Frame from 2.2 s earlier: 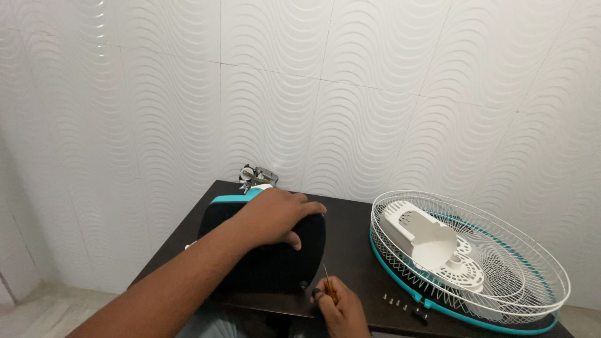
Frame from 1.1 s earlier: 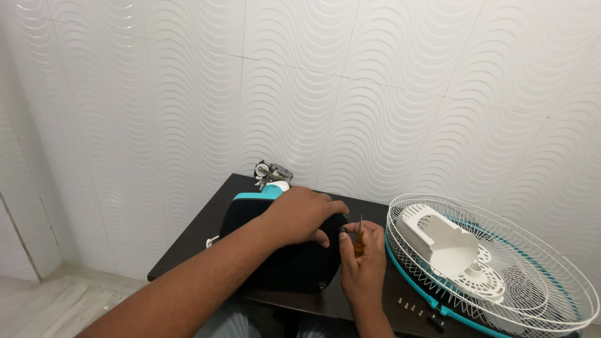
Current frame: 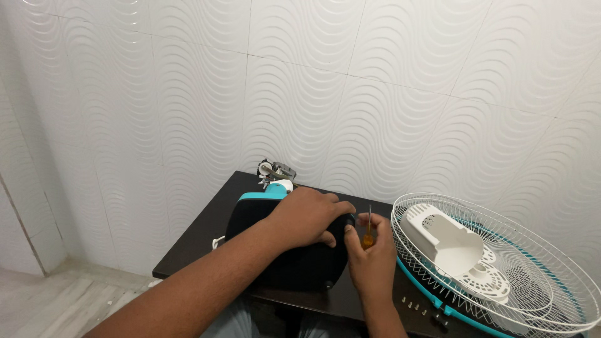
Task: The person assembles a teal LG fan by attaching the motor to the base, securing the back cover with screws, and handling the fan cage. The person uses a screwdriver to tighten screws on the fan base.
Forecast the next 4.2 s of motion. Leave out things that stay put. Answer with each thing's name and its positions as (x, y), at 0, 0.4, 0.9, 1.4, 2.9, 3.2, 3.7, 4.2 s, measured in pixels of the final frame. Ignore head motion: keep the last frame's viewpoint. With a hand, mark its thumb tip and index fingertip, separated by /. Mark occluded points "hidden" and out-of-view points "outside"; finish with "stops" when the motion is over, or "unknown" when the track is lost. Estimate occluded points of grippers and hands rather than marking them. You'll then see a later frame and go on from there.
yellow-handled screwdriver: (369, 235) (370, 225) (380, 231) (369, 247) stops
left hand: (331, 247)/(348, 210) (337, 242)/(352, 211) (342, 230)/(351, 208) stops
right hand: (349, 226)/(358, 221) (350, 223)/(349, 212) (381, 234)/(368, 229) (368, 252)/(375, 247) (361, 244)/(370, 238) (363, 254)/(368, 240) (364, 244)/(373, 241) (366, 247)/(376, 257)

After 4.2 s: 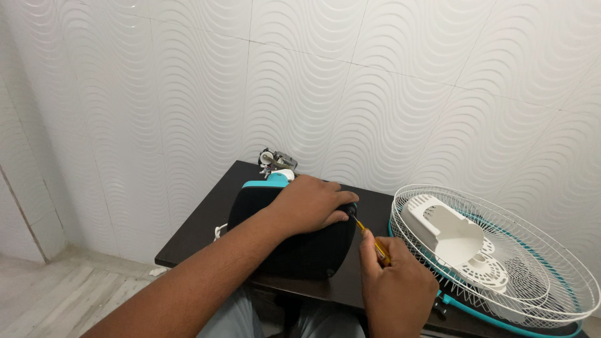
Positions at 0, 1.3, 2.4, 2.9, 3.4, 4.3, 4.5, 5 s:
yellow-handled screwdriver: (372, 239) (377, 237) (380, 236) stops
left hand: (345, 221)/(354, 199) (356, 218)/(370, 206) (356, 217)/(366, 204) (355, 216)/(366, 206) (354, 217)/(366, 205) (353, 216)/(366, 201) (354, 217)/(363, 197) (346, 227)/(353, 193)
right hand: (369, 237)/(379, 247) (368, 239)/(381, 237) (375, 237)/(388, 239) stops

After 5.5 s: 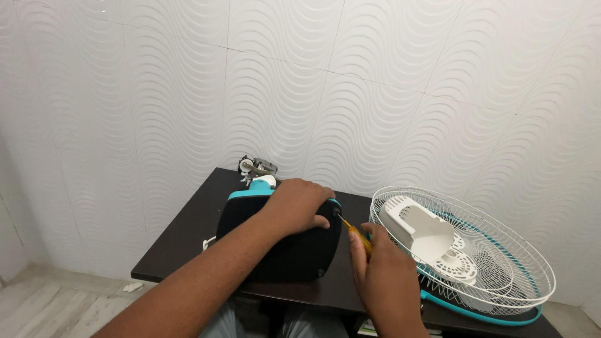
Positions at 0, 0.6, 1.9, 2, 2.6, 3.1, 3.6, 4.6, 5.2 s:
yellow-handled screwdriver: (356, 234) (348, 224) (347, 224) (345, 223) (348, 228) (344, 220) (341, 221) (345, 228) (345, 219)
left hand: (326, 228)/(329, 199) (326, 233)/(321, 202) stops
right hand: (352, 237)/(361, 239) (354, 227)/(360, 235) (347, 230)/(357, 237) (351, 225)/(359, 237) (345, 235)/(355, 237) (347, 225)/(354, 228) (341, 232)/(347, 223) (339, 233)/(355, 227) (345, 223)/(350, 223)

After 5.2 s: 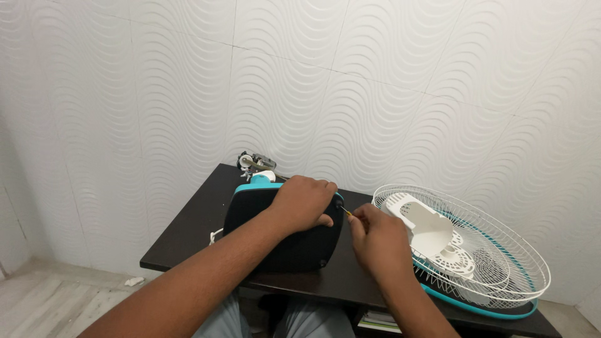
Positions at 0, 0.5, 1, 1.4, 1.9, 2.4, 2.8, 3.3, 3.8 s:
right hand: (350, 219)/(354, 219) (353, 234)/(352, 223) (350, 217)/(353, 219) (347, 234)/(350, 224) (350, 215)/(356, 216) stops

